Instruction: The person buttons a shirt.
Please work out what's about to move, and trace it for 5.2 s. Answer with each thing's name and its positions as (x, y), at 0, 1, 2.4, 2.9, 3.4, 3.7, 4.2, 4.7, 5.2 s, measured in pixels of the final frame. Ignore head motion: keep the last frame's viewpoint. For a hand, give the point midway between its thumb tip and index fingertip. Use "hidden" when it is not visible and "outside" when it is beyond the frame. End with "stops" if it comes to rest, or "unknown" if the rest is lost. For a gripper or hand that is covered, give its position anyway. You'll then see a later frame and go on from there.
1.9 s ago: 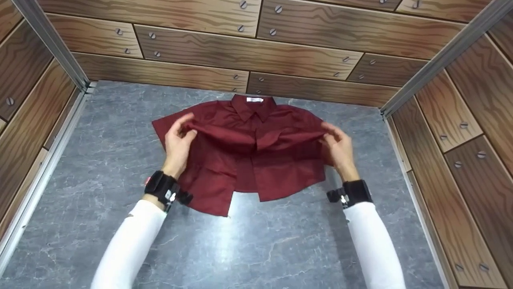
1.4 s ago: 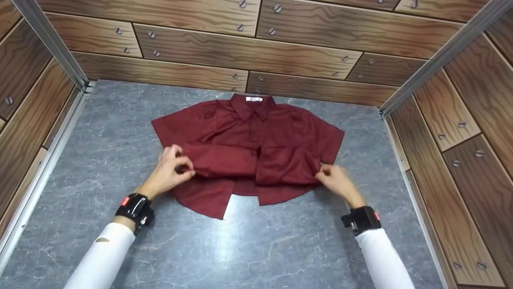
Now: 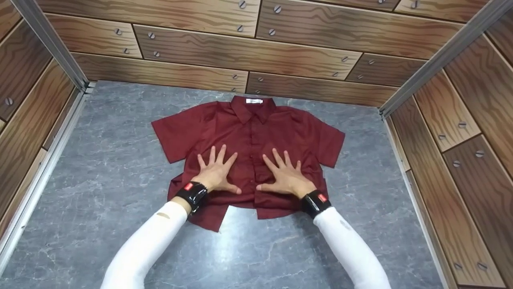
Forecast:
dark red short-sleeved shirt: (252, 159) (252, 172) (252, 195) stops
left hand: (247, 176) (236, 163) (250, 155) (258, 149) (257, 146) (259, 145) (259, 148) (258, 152) (259, 156)
right hand: (269, 173) (289, 161) (279, 158) (263, 151) (263, 152) (262, 150) (261, 150) (268, 146) (266, 153)

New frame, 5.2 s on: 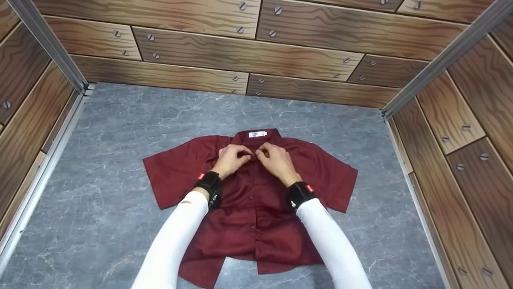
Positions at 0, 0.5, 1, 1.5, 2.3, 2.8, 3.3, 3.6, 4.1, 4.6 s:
right hand: (266, 156) (277, 155) (277, 160) (272, 157) (267, 157) (265, 158) (267, 158) (268, 156) (269, 158) (270, 161)

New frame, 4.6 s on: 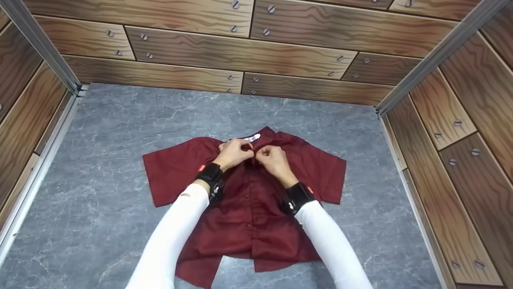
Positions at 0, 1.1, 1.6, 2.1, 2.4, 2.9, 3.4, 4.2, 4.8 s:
dark red short-sleeved shirt: (249, 197) (249, 197) (249, 196) (249, 196) (249, 196) (249, 195) (249, 191) (249, 188) (251, 181)
left hand: (260, 156) (262, 155) (261, 145) (259, 151) (258, 148) (260, 148) (257, 145) (231, 151) (231, 146)
right hand: (266, 159) (264, 150) (268, 149) (269, 148) (269, 145) (269, 153) (271, 162) unknown

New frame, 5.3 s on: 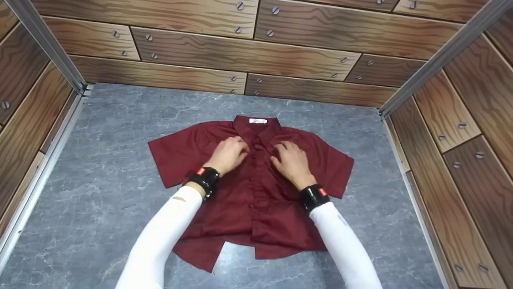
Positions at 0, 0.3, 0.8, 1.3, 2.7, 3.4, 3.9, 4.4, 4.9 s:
right hand: (281, 156) (275, 159) (272, 161) (266, 158) (268, 159) (263, 156) (266, 155) (268, 158) (272, 156)

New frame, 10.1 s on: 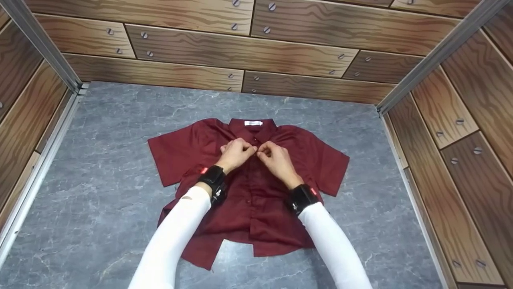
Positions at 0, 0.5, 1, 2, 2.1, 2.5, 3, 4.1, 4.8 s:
dark red short-sleeved shirt: (249, 181) (250, 180) (250, 179) (249, 179) (249, 178) (249, 178) (250, 176) (251, 168) (251, 169)
left hand: (262, 155) (261, 147) (258, 144) (243, 160) (244, 156) (240, 162) (237, 167) (245, 159) (257, 168)
right hand: (267, 156) (263, 168) (257, 178) (278, 156) (279, 155) (281, 164) unknown

